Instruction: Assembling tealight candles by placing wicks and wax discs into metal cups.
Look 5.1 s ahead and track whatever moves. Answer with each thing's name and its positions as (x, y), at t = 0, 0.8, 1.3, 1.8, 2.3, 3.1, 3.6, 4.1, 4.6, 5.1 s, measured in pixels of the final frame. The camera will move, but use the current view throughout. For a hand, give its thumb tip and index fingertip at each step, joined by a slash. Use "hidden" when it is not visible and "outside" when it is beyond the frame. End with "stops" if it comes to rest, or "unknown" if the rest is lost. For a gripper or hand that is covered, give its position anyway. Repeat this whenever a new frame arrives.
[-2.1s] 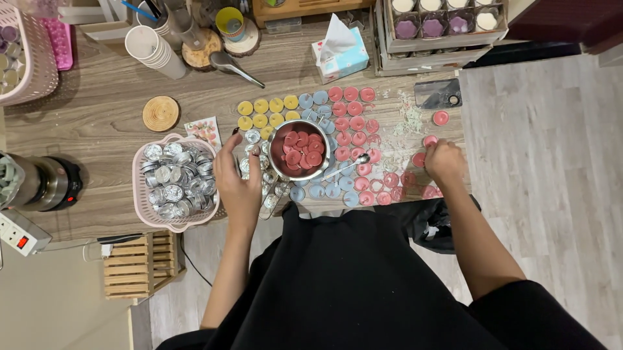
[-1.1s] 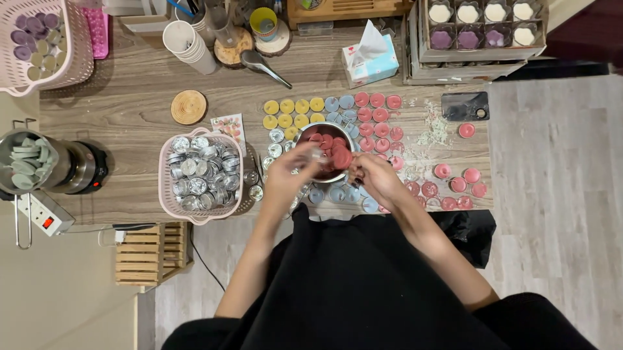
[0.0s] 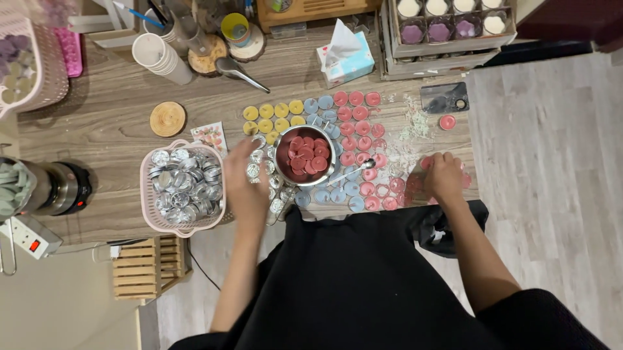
pink tealight in metal cup: (426, 163) (292, 175) (263, 172) (246, 161) (274, 156) (287, 156) (290, 154) (299, 154) (317, 155) (317, 158)
pink wax disc: hidden hidden hidden (315, 133) (291, 153) (302, 153) (305, 152) (291, 151) (299, 151) (299, 144)
left hand: (262, 158)/(252, 140) (301, 177)/(298, 160) (282, 181)/(277, 154) (266, 174)/(255, 141) (294, 166)/(283, 140) (303, 164)/(294, 139) (306, 165)/(294, 139) (298, 163)/(289, 140) (292, 147)/(307, 155) (302, 150)/(300, 137)
right hand: (429, 164)/(431, 161) (309, 171)/(307, 171) (286, 169)/(287, 171) (325, 141)/(323, 142) (309, 151)/(298, 150) (320, 150)/(312, 144) (323, 151)/(316, 147) (323, 149)/(316, 147) (339, 150)/(338, 148) (340, 154)/(338, 153)

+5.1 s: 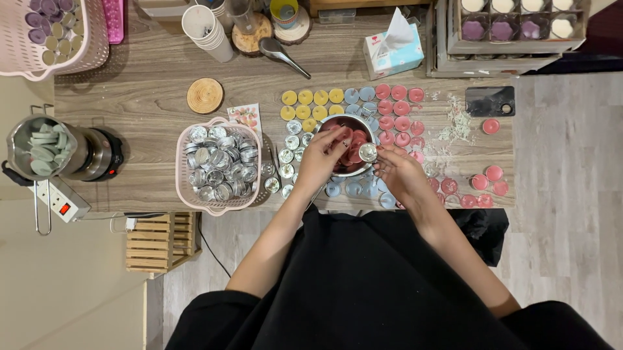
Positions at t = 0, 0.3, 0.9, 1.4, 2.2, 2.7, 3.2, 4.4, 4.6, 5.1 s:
pink tealight in metal cup: (368, 153) (361, 151) (331, 149) (205, 161) hidden hidden hidden hidden hidden hidden
pink tealight in metal cup: (479, 182) (479, 182) (479, 182) (479, 182) (475, 170) (433, 139) (428, 135) (363, 158) (352, 153) (328, 144)
left hand: (348, 143)/(345, 130) (353, 151)/(356, 144) (325, 153)/(326, 141) (204, 167)/(200, 158) (222, 155)/(199, 141) (348, 155)/(338, 131) (317, 175)/(303, 151) (361, 165)/(357, 140) (351, 161)/(346, 136) (328, 144)/(324, 128)
right hand: (382, 152)/(380, 151) (377, 150)/(373, 148) (356, 140)/(353, 136) (352, 146)/(357, 122) (466, 168)/(477, 172) (426, 151)/(436, 142) (415, 144)/(427, 127) (373, 150)/(366, 153) (365, 148)/(360, 151) (357, 153)/(356, 145)

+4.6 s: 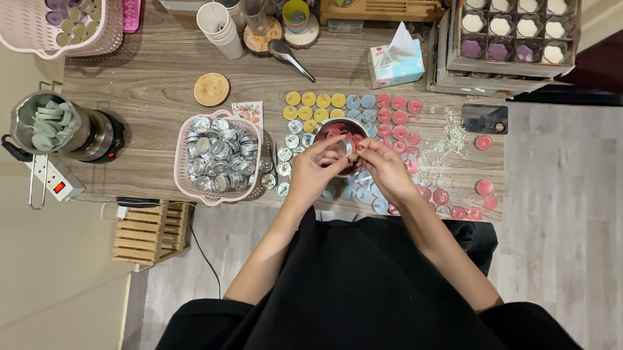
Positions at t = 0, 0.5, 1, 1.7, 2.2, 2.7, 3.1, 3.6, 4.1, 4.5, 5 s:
pink tealight in metal cup: (348, 147) (327, 139) hidden hidden hidden hidden hidden hidden hidden hidden hidden
pink tealight in metal cup: (485, 187) (485, 187) (483, 184) (482, 179) (425, 164) (394, 157) (381, 155) stops
left hand: (347, 161)/(344, 136) (326, 144)/(323, 129) (241, 139)/(223, 124) (257, 135)/(240, 118) (425, 179)/(430, 146) (383, 169)/(386, 142) (375, 167)/(377, 142) (371, 170)/(377, 143) stops
right hand: (361, 149)/(356, 152) (353, 156)/(353, 148) (462, 183)/(470, 177) (470, 182)/(480, 182) (422, 167)/(412, 151) (398, 163)/(390, 148) (385, 161)/(383, 148) (383, 157)/(385, 152) (384, 158)/(380, 158) stops

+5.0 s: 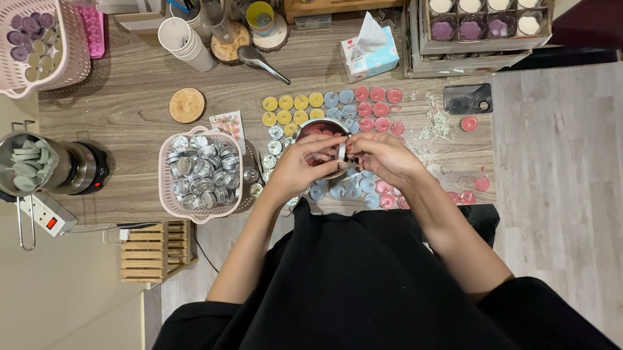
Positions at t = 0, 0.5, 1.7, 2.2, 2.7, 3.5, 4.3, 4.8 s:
pink tealight in metal cup: (469, 123) (469, 123) (465, 123) (452, 123) (333, 150) (320, 155) (330, 153) (332, 159)
left hand: (340, 168)/(344, 139) (337, 164)/(341, 138) (188, 172)/(168, 160) (222, 158)/(220, 149) (321, 149)/(337, 147) (317, 156)/(331, 150) (335, 162)/(326, 130) (341, 163)/(325, 125)
right hand: (352, 147)/(347, 148) (353, 145)/(348, 146) (459, 134)/(478, 123) (441, 132)/(456, 115) (334, 165)/(338, 134) (336, 156)/(335, 147) (370, 151)/(367, 143) (352, 174)/(347, 147)

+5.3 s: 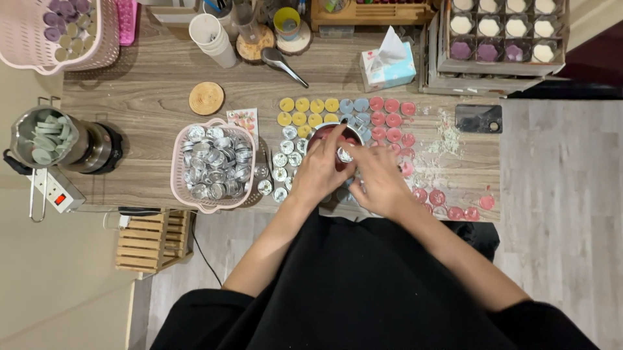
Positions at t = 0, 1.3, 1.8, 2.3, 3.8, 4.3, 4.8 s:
pink tealight in metal cup: (345, 154) (350, 147) (346, 146) (343, 146) (343, 143) (343, 139) (340, 138)
left hand: (352, 166)/(341, 124) (349, 160)/(343, 122) (352, 158)/(338, 123) (356, 156)/(331, 121) (355, 154)/(332, 118) (354, 151)/(328, 115) (336, 143)/(321, 114)
right hand: (357, 183)/(346, 144) (345, 157)/(362, 114) (341, 156)/(357, 113) (342, 177)/(350, 131) (336, 178)/(339, 135) (372, 130)/(373, 117) (356, 142)/(346, 134)

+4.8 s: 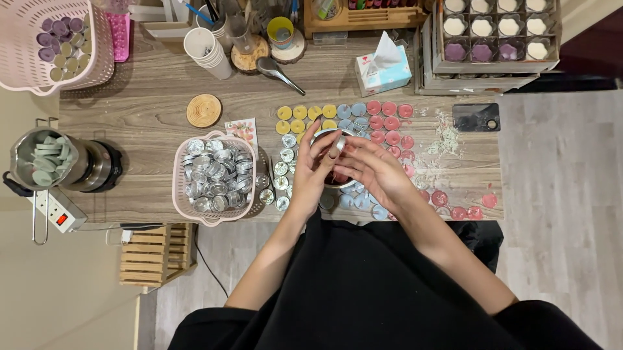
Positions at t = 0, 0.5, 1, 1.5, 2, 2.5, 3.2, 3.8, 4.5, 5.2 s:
pink tealight in metal cup: (339, 145) (338, 158) (336, 163) (338, 166) (330, 157) (323, 156) (343, 162) (345, 165) (347, 164) (344, 157)
left hand: (335, 150)/(319, 122) (339, 173)/(342, 141) (337, 177)/(339, 150) (339, 181)/(340, 154) (330, 174)/(333, 146) (314, 161)/(325, 145) (347, 176)/(344, 146) (353, 176)/(346, 151) (352, 172)/(342, 149) (350, 169)/(342, 143)
right hand: (356, 149)/(345, 140) (353, 157)/(342, 155) (350, 163)/(340, 159) (349, 166)/(342, 163) (354, 159)/(349, 156) (356, 160)/(347, 153) (363, 164)/(351, 175) (358, 187)/(358, 162) (364, 183)/(361, 139) (360, 184)/(359, 136)

